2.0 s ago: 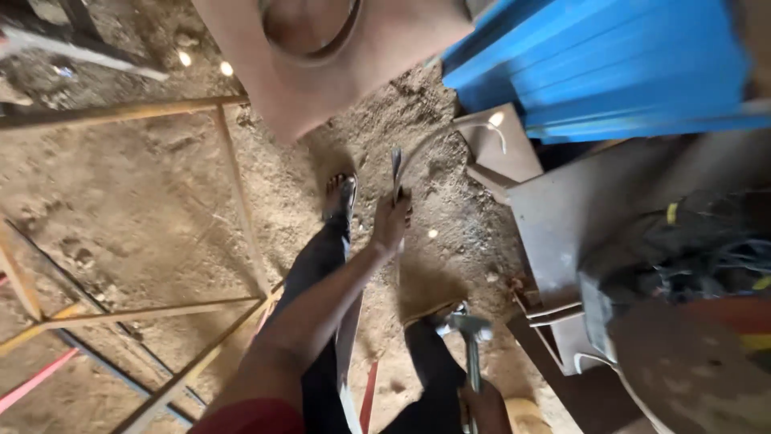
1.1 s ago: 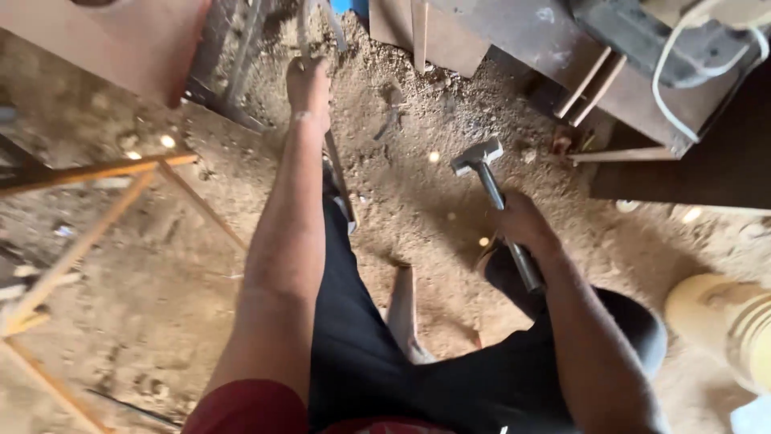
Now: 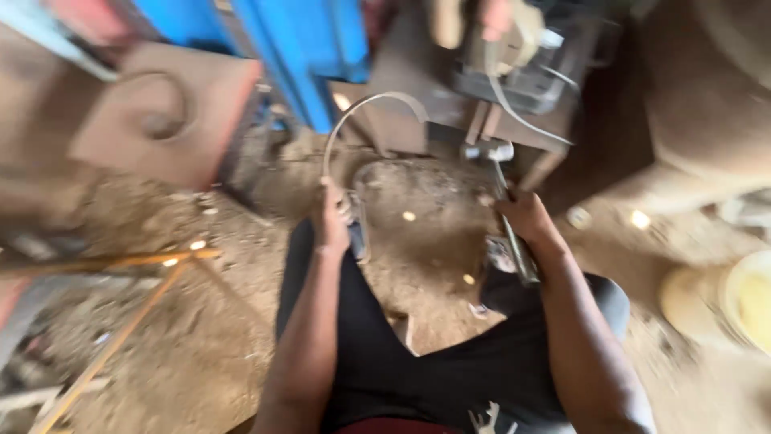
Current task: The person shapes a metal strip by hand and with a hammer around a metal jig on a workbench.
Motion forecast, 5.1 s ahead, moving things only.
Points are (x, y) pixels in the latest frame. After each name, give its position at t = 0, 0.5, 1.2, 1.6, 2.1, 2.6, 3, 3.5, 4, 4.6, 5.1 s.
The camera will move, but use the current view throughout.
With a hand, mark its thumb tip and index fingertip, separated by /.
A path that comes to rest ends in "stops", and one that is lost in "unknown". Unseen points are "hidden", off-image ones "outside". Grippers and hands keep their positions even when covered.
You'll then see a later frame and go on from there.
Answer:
curved flat metal strip: (328, 163) (362, 147) (358, 140) (358, 146) (361, 151) (367, 133) (379, 136) (377, 130) (376, 120) (385, 124) (385, 129)
steel-handled hammer: (504, 190) (510, 171) (543, 167) (539, 175) (554, 153) (567, 146) (558, 150) (569, 134) (574, 140) (584, 136) (481, 208)
left hand: (326, 176)/(333, 198) (358, 150)/(362, 170) (357, 159)/(361, 175) (360, 154)/(367, 174) (362, 152)/(371, 166) (363, 148)/(370, 170) (373, 152)/(377, 174) (370, 146)/(377, 169) (368, 136)/(377, 159) (380, 138)/(386, 161) (383, 142)/(387, 164)
right hand: (497, 201)/(500, 205) (508, 172)/(511, 166) (525, 170)/(541, 159) (516, 188)/(526, 187) (534, 178)/(541, 167) (546, 170)/(553, 168) (534, 175)/(567, 148) (550, 143)/(584, 119) (549, 150)/(554, 145) (543, 155)/(579, 142) (471, 215)/(470, 218)

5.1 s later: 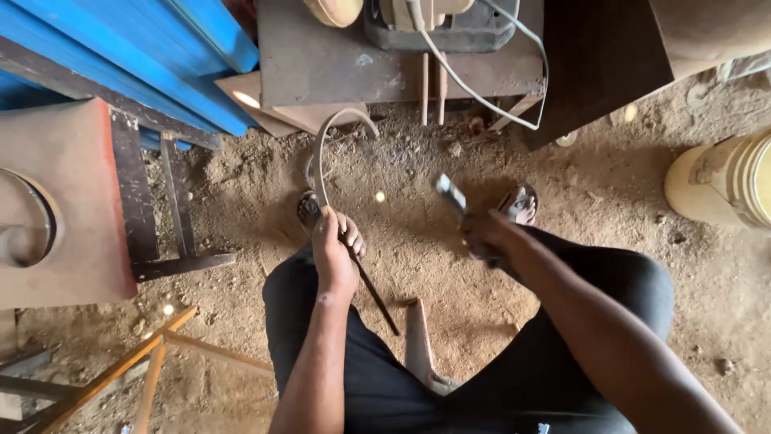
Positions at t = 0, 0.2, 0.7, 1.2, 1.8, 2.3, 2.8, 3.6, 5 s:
curved flat metal strip: (320, 190) (316, 190) (305, 160) (309, 34) outside hidden hidden hidden outside
steel-handled hammer: (465, 213) (461, 230) (426, 247) stops
chop saw with power cord: (436, 22) (436, 22) (436, 22) (436, 22) outside outside outside outside outside
left hand: (324, 209)/(339, 230) (322, 207)/(338, 226) (304, 141)/(309, 146) (370, 46)/(310, 5) outside unknown
right hand: (457, 229)/(457, 230) (433, 242)/(433, 244) (448, 122)/(444, 118) outside outside (451, 19)/outside (445, 26)/(479, 5) (426, 18)/(426, 8) (351, 32)/(349, 7)

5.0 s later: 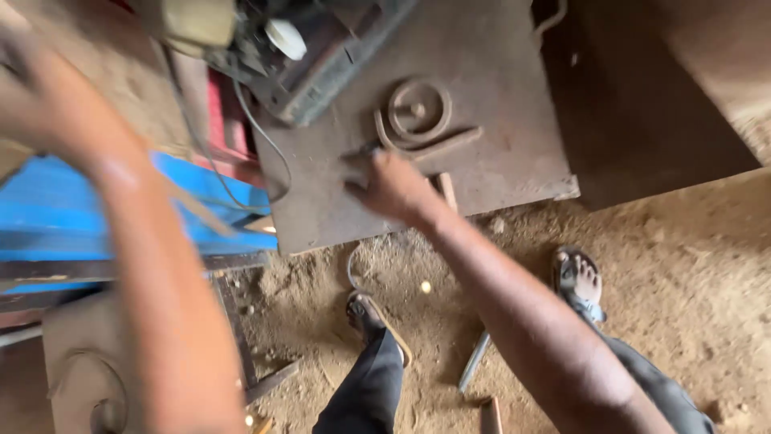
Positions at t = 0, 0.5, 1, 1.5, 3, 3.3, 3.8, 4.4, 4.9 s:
curved flat metal strip: (193, 207) (467, 105) (444, 85) (445, 98) (423, 137) (423, 134) (430, 138) (485, 145) (408, 236)
chop saw with power cord: (283, 42) (283, 42) (294, 13) (284, 104) (284, 104) (284, 104) (284, 104) hidden hidden
small grey metal piece: (376, 173) (376, 173) (376, 173) (376, 173) (376, 173) (376, 173) (386, 185) (428, 366) (428, 360)
small dark blue metal piece: (375, 152) (375, 152) (375, 152) (375, 152) (375, 152) (375, 152) (392, 170) (428, 233) (449, 272)
left hand: (49, 44)/(31, 36) (352, 165)/(319, 143) (270, 81)/(259, 54) (282, 172)/(271, 156) unknown
right hand: (339, 191)/(334, 161) (486, 269)/(482, 272) (477, 234)/(479, 245) (473, 254)/(474, 258) (500, 216)/(503, 213) (514, 219)/(517, 212) (514, 208)/(518, 202) (536, 205)/(532, 201) (502, 309)/(495, 287)

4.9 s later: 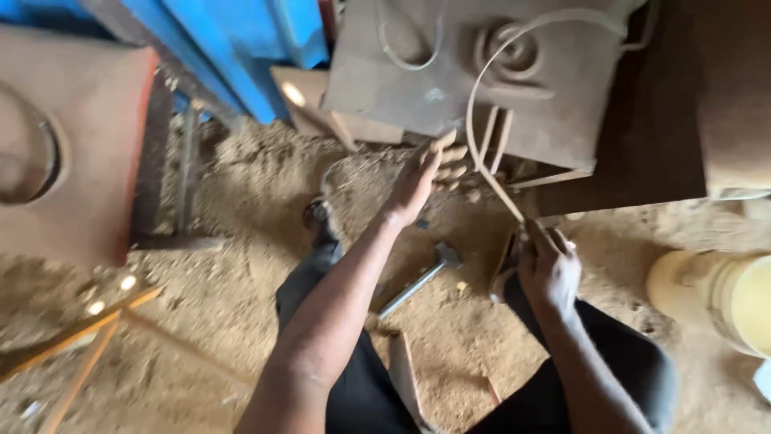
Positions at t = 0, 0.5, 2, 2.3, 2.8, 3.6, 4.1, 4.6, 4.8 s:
curved flat metal strip: (472, 139) (449, 164) (541, 181) (544, 190) (478, 136) (475, 226) (486, 182) (501, 181) (509, 166)
steel-handled hammer: (424, 277) (424, 277) (424, 277) (424, 277) (424, 277) (424, 277) (424, 277) (439, 265) (437, 264)
left hand: (438, 151)/(450, 140) (438, 150)/(440, 139) (470, 154)/(477, 116) (498, 167)/(501, 156) (468, 161)/(477, 158) (483, 247)/(469, 248) (474, 188)/(470, 192) (480, 163)/(473, 162) (478, 157)/(470, 152)
right hand: (532, 228)/(534, 208) (520, 216)/(517, 197) (613, 207)/(618, 208) (636, 215)/(629, 215) (521, 233)/(533, 196) (566, 241)/(567, 228) (441, 304)/(439, 301) (421, 258)/(421, 260) (428, 257)/(427, 261)

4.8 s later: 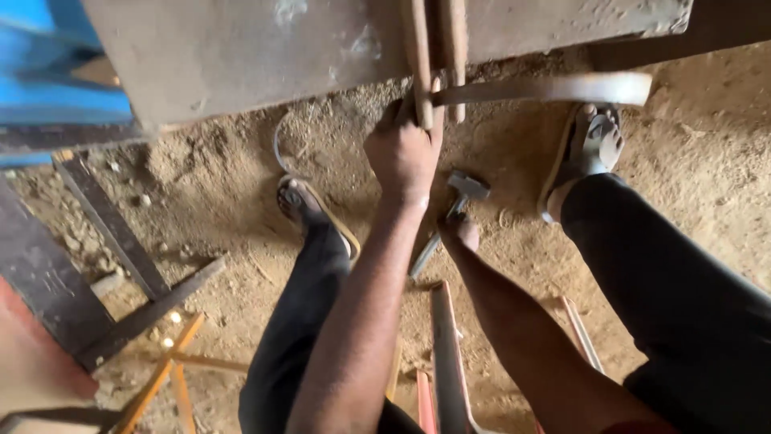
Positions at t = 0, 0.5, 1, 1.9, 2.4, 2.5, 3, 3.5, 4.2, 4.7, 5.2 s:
curved flat metal strip: (494, 92) (493, 62) (508, 71) (497, 50) (506, 82) (512, 61) (477, 43) (492, 47) (486, 89) (514, 96) (527, 90)
steel-handled hammer: (452, 215) (500, 235) (586, 357) (676, 223) (639, 237) (690, 235) (684, 229) (696, 244) (546, 256) (629, 294) (593, 308)
left hand: (438, 98)/(423, 90) (426, 78)/(408, 84) (422, 77)/(415, 80) (419, 69)/(413, 75) (422, 78)/(412, 75) (426, 78)/(417, 82) (439, 80)/(434, 95) (430, 77)/(425, 90) (446, 86)/(445, 94) (470, 91)/(460, 91) (494, 87)/(490, 85)
right hand: (438, 210)/(439, 213) (482, 217)/(487, 225) (580, 289)/(611, 234) (632, 202)/(703, 136) (614, 200)/(666, 133) (630, 202)/(699, 137) (643, 199)/(708, 133) (642, 208)/(698, 147) (574, 221)/(611, 157) (604, 237)/(656, 174) (574, 227)/(586, 188)

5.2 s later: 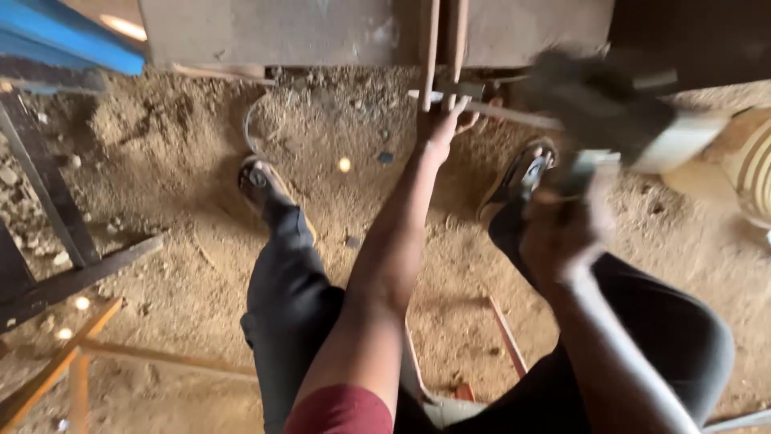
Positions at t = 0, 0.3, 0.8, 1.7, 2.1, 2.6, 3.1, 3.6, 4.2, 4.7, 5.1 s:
curved flat metal strip: (488, 108) (480, 119) (520, 113) (517, 78) (615, 125) (527, 135) (473, 94) (466, 87) (464, 81) (465, 90) (470, 86)
steel-handled hammer: (590, 163) (554, 152) (630, 167) (604, 143) (537, 136) (570, 129) (588, 124) (599, 123) (601, 127) (579, 122) (568, 133)
left hand: (463, 102)/(459, 101) (470, 114)/(461, 109) (480, 107)/(478, 103) (505, 81)/(509, 77) (496, 104)/(498, 99) (492, 114)/(496, 116) (452, 101)/(443, 87) (418, 88)/(409, 76) (396, 74)/(404, 96) (399, 60)/(410, 69) (401, 56)/(402, 50)
right hand: (543, 182)/(553, 152) (536, 191)/(566, 148) (557, 198)/(556, 189) (543, 167)/(554, 135) (519, 176)/(546, 135) (558, 165)/(586, 118) (573, 166)/(602, 119) (581, 165)/(613, 121) (582, 169)/(620, 121) (556, 167)/(590, 126) (546, 179)/(568, 141)

